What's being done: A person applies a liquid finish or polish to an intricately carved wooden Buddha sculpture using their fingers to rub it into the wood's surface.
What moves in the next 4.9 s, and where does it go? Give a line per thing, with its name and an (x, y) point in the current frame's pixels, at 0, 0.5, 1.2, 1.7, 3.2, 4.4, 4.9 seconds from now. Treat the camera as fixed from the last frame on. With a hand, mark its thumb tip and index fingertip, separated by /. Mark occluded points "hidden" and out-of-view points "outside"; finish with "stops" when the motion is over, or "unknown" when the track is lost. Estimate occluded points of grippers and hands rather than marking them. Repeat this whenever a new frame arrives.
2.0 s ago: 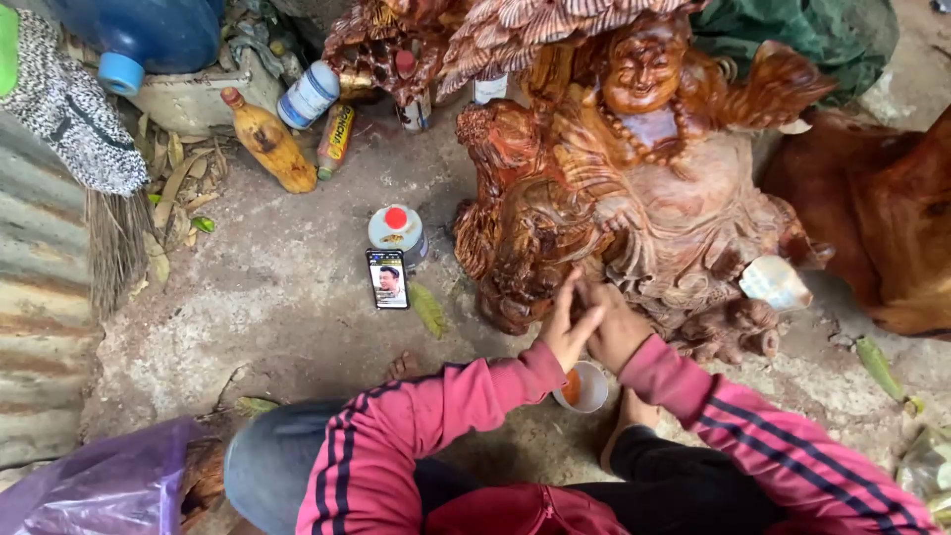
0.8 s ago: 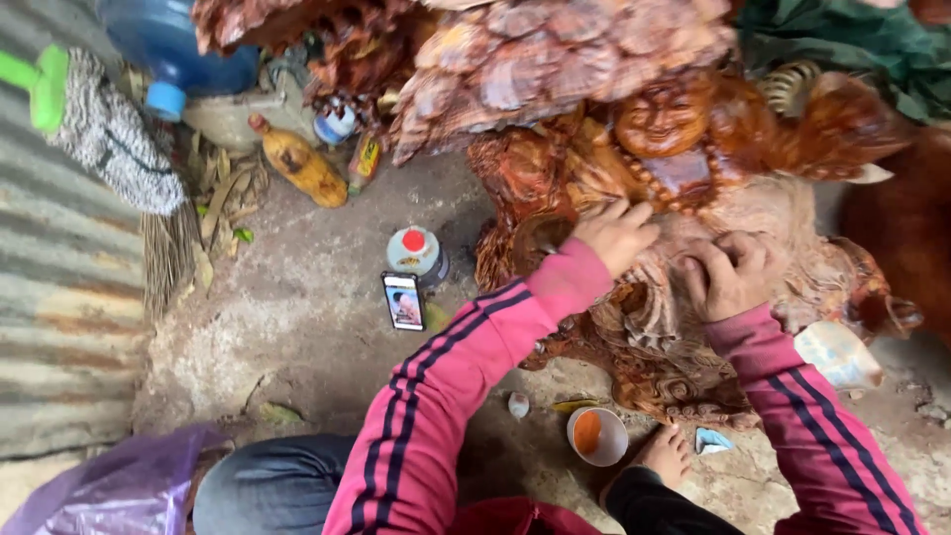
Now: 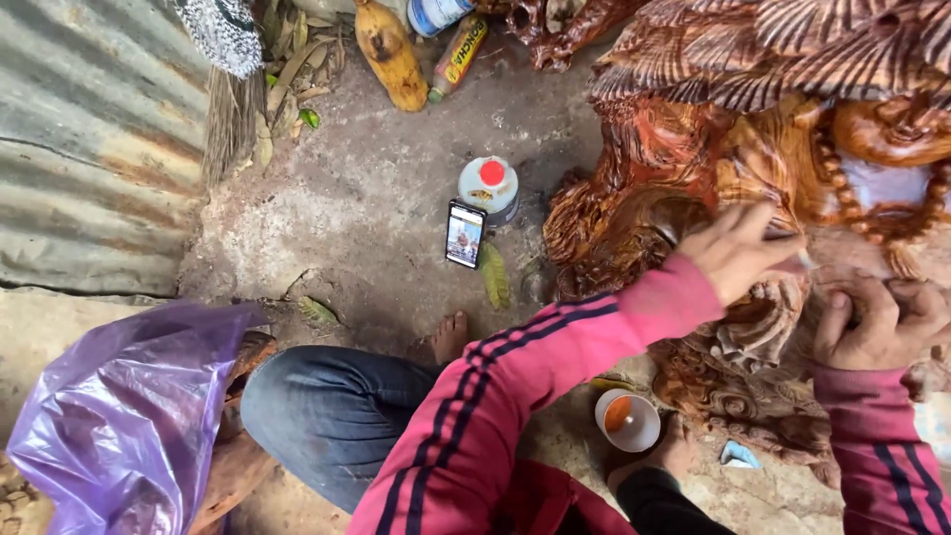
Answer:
small folded piece of sandpaper: (794, 259) (798, 258) (778, 267) (750, 262) (738, 262) (799, 258) (799, 270)
left hand: (748, 269)/(810, 236) (750, 271)/(817, 252) (744, 258)/(788, 256) (712, 263)/(757, 250) (713, 261)/(744, 250) (786, 265)/(782, 256) (763, 263)/(787, 256)
right hand: (849, 287)/(860, 280) (843, 300)/(852, 295) (828, 297)/(846, 285) (823, 298)/(843, 281) (823, 298)/(839, 286) (817, 296)/(837, 284) (838, 303)/(853, 299)

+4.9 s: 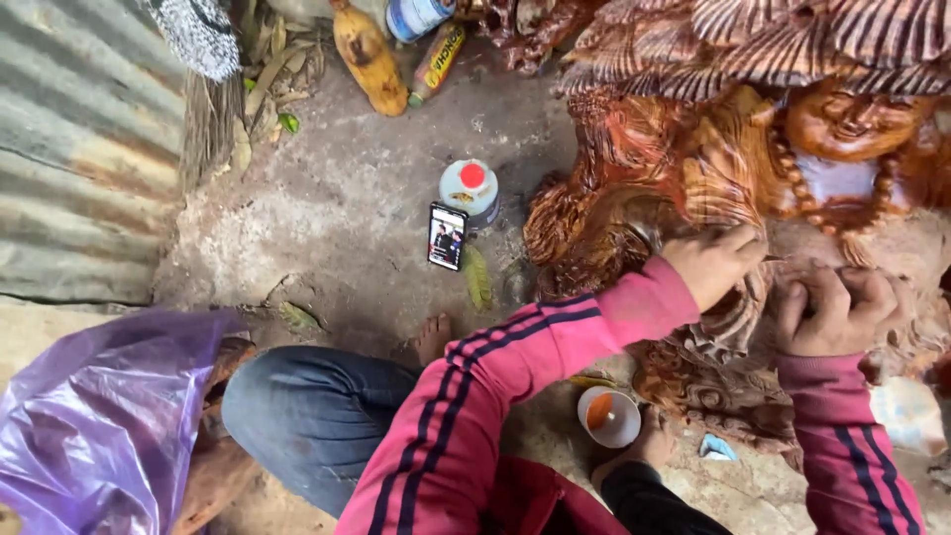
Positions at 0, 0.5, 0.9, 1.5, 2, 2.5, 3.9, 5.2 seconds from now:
small folded piece of sandpaper: (765, 250) (756, 248) (748, 247) (737, 245) (748, 245) (760, 244) hidden (772, 225)
left hand: (732, 246)/(753, 237) (743, 243)/(766, 232) (735, 248)/(753, 223) (696, 242)/(716, 230) (738, 241)/(743, 228) (742, 241)/(750, 227) (727, 246)/(760, 239) (737, 241)/(753, 238)
right hand: (803, 279)/(816, 274) (802, 275)/(815, 268) (807, 274)/(816, 268) (800, 276)/(810, 273) (805, 278)/(816, 268) (804, 276)/(815, 267) (801, 273)/(813, 268) (782, 269)/(802, 251)

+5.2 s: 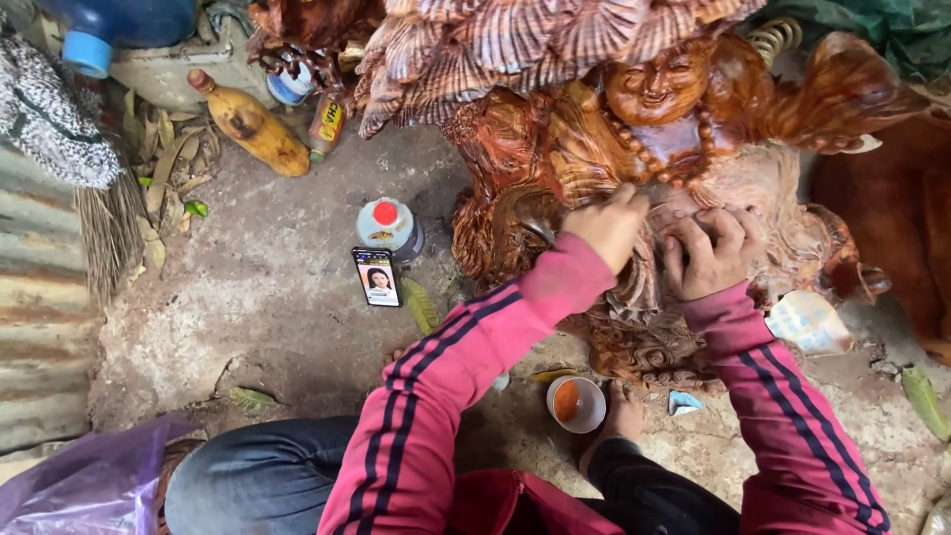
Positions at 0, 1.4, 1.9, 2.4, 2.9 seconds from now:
small folded piece of sandpaper: (649, 195) (622, 225) (599, 277) (605, 333) hidden
left hand: (625, 217)/(639, 210) (602, 231)/(607, 221) (591, 300)/(583, 272) (586, 382)/(593, 339) outside
right hand: (667, 232)/(677, 212) (666, 235)/(675, 216) (628, 283)/(628, 255) (620, 338)/(598, 308) (607, 454)/(636, 419)

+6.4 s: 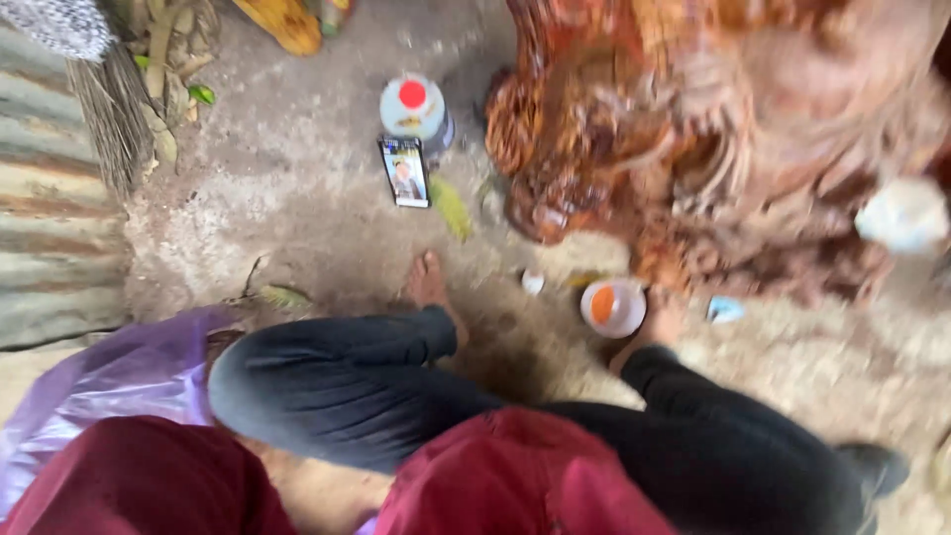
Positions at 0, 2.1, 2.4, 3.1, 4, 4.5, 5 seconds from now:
small folded piece of sandpaper: hidden hidden hidden hidden (714, 247) (775, 204) (735, 136)
right hand: (655, 280)/(664, 283) (679, 317)/(688, 297) (658, 317)/(678, 288) (821, 368)/(843, 340) (725, 190)/(685, 216) (773, 200)/(788, 187) (735, 136)/(722, 116)

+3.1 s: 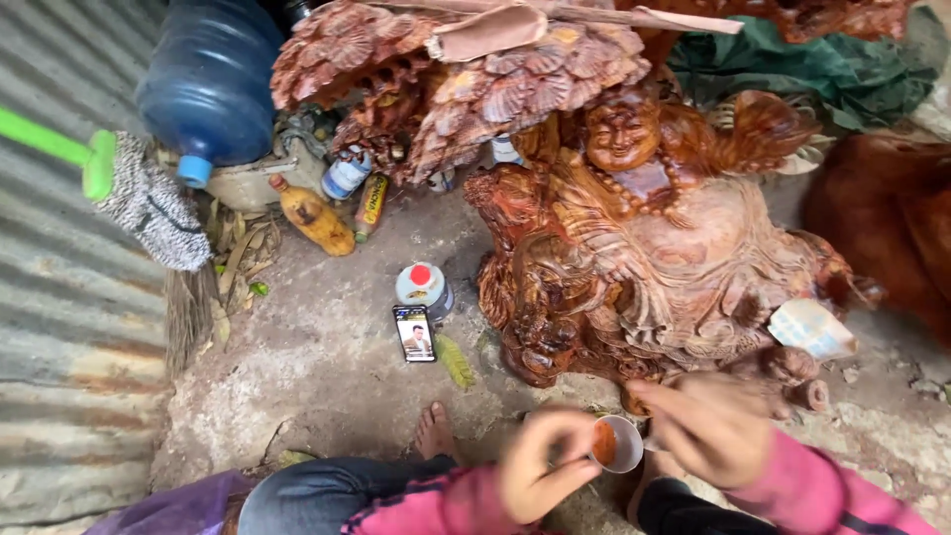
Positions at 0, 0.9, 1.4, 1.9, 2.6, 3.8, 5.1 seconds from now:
small folded piece of sandpaper: hidden (633, 354) (644, 312) (607, 271) (596, 268) (612, 270) (594, 261)
left hand: (586, 472)/(584, 439) (412, 484)/(388, 464) (477, 339)/(470, 326) (535, 264)/(529, 240) (529, 268)/(524, 244) stops
right hand: (653, 409)/(638, 379) (623, 309)/(608, 332) (642, 309)/(649, 300) (609, 271)/(594, 259) (606, 260)/(593, 254) (617, 255)/(608, 251) (600, 254)/(593, 251)

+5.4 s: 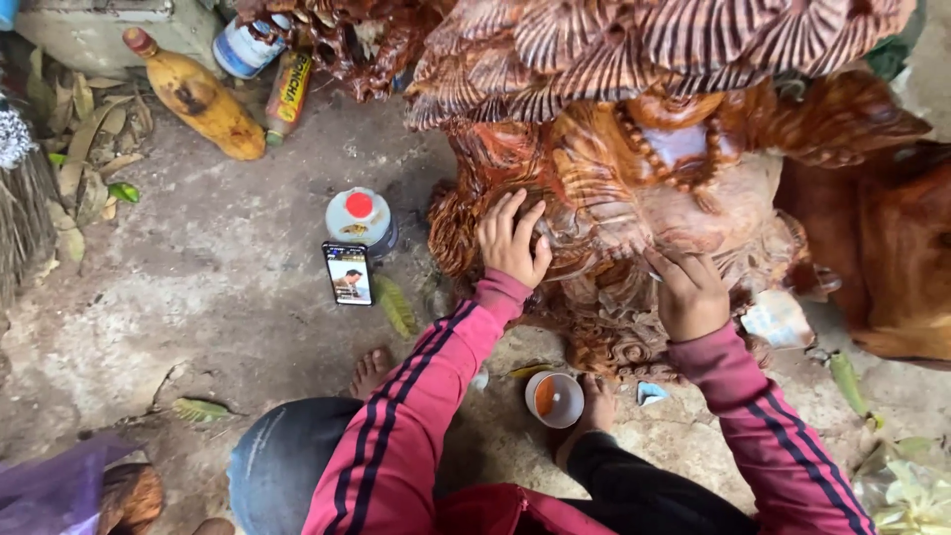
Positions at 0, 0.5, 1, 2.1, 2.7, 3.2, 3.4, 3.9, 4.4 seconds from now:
small folded piece of sandpaper: (652, 267) (632, 248) (604, 256) (653, 233) (630, 259) (631, 269) (642, 301) (634, 297) (655, 295)
right hand: (665, 258)/(647, 252) (637, 243)/(619, 236) (613, 247)/(602, 245) (655, 236)/(645, 233) (642, 247)/(625, 242) (642, 256)/(623, 245) (650, 294)/(637, 281) (642, 286)/(632, 274) (663, 289)/(652, 277)

